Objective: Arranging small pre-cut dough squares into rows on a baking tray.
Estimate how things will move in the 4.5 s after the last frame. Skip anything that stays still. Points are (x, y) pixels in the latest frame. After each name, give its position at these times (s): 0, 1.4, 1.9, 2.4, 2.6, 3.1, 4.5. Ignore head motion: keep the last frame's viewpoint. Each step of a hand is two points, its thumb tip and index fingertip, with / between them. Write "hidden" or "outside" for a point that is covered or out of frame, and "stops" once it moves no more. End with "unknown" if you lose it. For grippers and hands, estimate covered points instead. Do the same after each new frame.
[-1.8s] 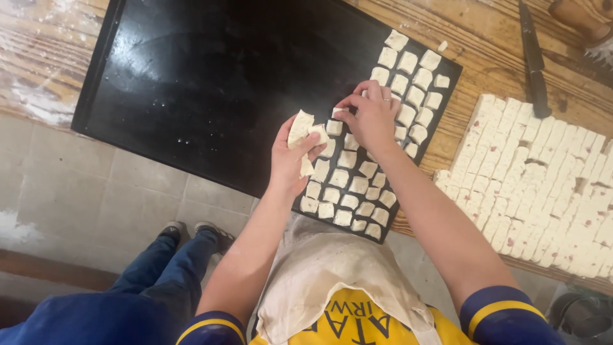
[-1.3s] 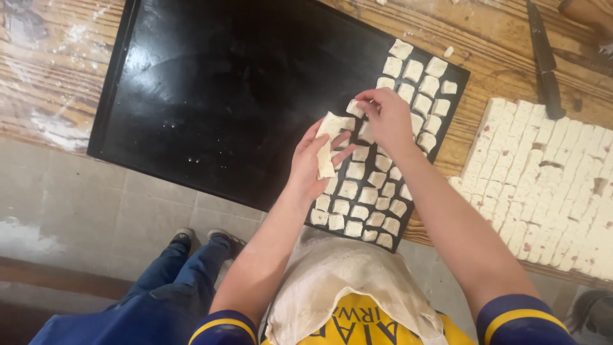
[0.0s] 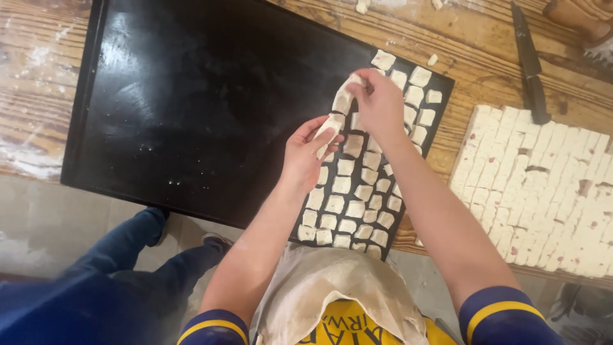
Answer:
bunch of cut dough pieces: (328, 132) (295, 238) (306, 243) (306, 243) (306, 243) hidden hidden
short dough strip: hidden (435, 225) (435, 225) (463, 220) (459, 225) (318, 218) (281, 200)
left hand: (334, 133)/(328, 117) (290, 230)/(295, 226) (427, 251)/(423, 230) (438, 245)/(443, 231) (470, 254)/(462, 219) (323, 227)/(324, 209) (284, 204)/(283, 186)
right hand: (348, 83)/(355, 76) (420, 146)/(420, 137) (447, 215)/(454, 192) (467, 229)/(471, 207) (482, 212)/(470, 207) (357, 207)/(357, 190) (297, 170)/(301, 159)

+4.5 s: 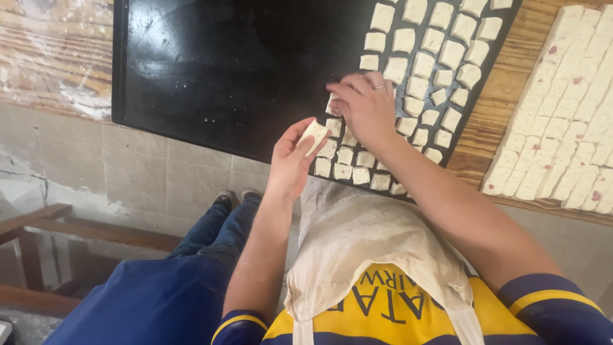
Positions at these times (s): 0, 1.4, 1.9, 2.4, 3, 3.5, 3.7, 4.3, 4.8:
short dough strip: (312, 137) (345, 70) (347, 72) (347, 72) (347, 72) hidden hidden hidden hidden
long speckled dough strip: (550, 58) (550, 58) (558, 56) outside (451, 94) (337, 97) (330, 89) (338, 60) (340, 37)
small dough square: hidden hidden hidden hidden hidden (363, 20) (350, 29) (344, 28) hidden
left hand: (314, 136)/(313, 119) (352, 73)/(353, 65) (549, 100)/(549, 48) outside (468, 103)/(457, 86) (336, 90)/(339, 82) (328, 84)/(332, 71) (339, 57)/(341, 40) (343, 34)/(339, 16)
right hand: (328, 101)/(332, 89) (405, 21)/outside (564, 50)/(588, 32) outside (468, 89)/(462, 73) (359, 23)/(357, 9) (345, 29)/(349, 2) outside outside

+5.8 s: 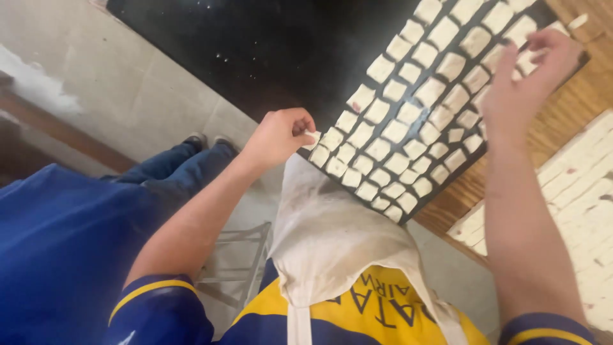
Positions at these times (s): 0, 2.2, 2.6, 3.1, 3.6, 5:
long speckled dough strip: (311, 139) (299, 161) hidden hidden hidden hidden
speckled dough strip: hidden (333, 171) (313, 157) (301, 142) (301, 132) hidden
left hand: (312, 139)/(311, 136) (341, 196)/(333, 152) (322, 184)/(319, 137) (300, 152)/(300, 129) (301, 143)/(301, 120) (443, 202)/(452, 188)

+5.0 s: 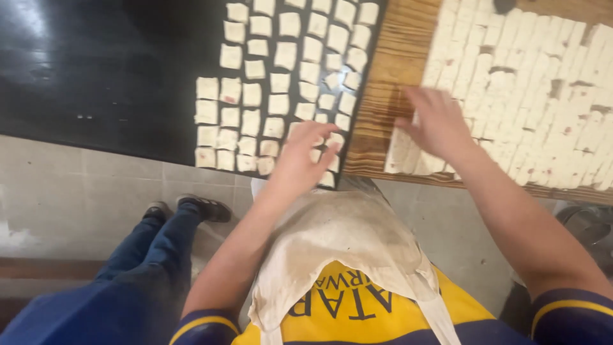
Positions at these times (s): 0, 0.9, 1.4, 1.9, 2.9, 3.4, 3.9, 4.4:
short dough strip: (397, 151) (391, 120) (375, 127) (366, 123) (175, 95) (192, 62) (201, 61) (203, 59)
small dough square: hidden hidden hidden (401, 132) (200, 57) (200, 44) (211, 33) (211, 33)
left hand: (337, 148)/(336, 131) (390, 133)/(388, 122) (374, 124)/(376, 113) (366, 119)/(371, 107) (181, 98)/(165, 82) (200, 61)/(185, 45) (209, 63)/(193, 46) (397, 142)/(394, 108)
right hand: (396, 123)/(401, 92) (394, 124)/(398, 102) (371, 147)/(383, 114) (391, 136)/(398, 123) (196, 58)/(198, 43) (191, 42)/(189, 32) outside (404, 131)/(403, 107)

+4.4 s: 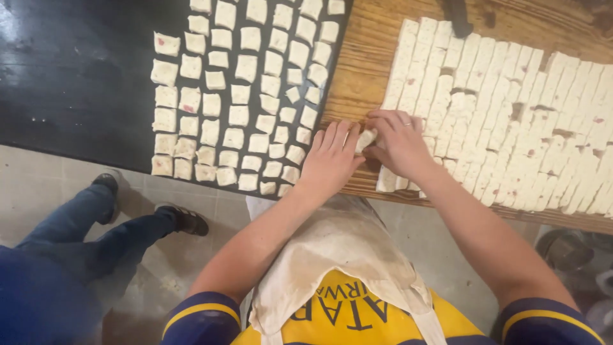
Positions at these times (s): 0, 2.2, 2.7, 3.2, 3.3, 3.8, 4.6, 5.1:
bunch of cut dough pieces: (366, 140) hidden hidden (220, 114) (221, 119) (142, 103) (149, 36) (148, 10)

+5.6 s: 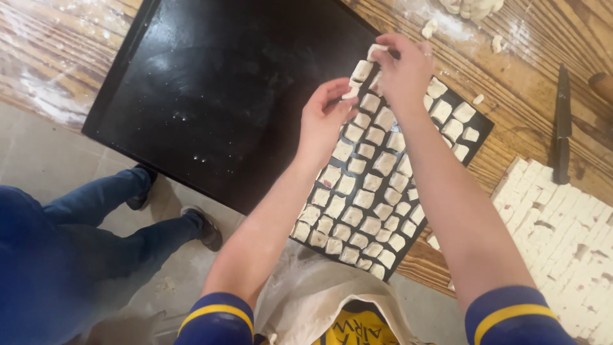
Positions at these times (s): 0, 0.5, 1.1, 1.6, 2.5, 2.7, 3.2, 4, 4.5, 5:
long speckled dough strip: (509, 187) (511, 201) (514, 220) (553, 243) (332, 226) (260, 239) (248, 226) (266, 235) (273, 229) (263, 199)
left hand: (351, 101)/(350, 84) (270, 196)/(273, 187) (492, 244)/(489, 212) (537, 274)/(546, 238) (350, 254)/(320, 220) (283, 257)/(256, 232) (252, 236)/(243, 214) (270, 235)/(271, 219) (276, 224)/(275, 208) (259, 199)/(253, 181)
right hand: (375, 53)/(373, 43) (482, 137)/(491, 125) (527, 213)/(542, 199) (592, 240)/(597, 223) (374, 221)/(366, 208) (312, 222)/(308, 208) (268, 231)/(268, 215) (281, 195)/(282, 184) (288, 181)/(287, 168) (271, 207)/(272, 186)

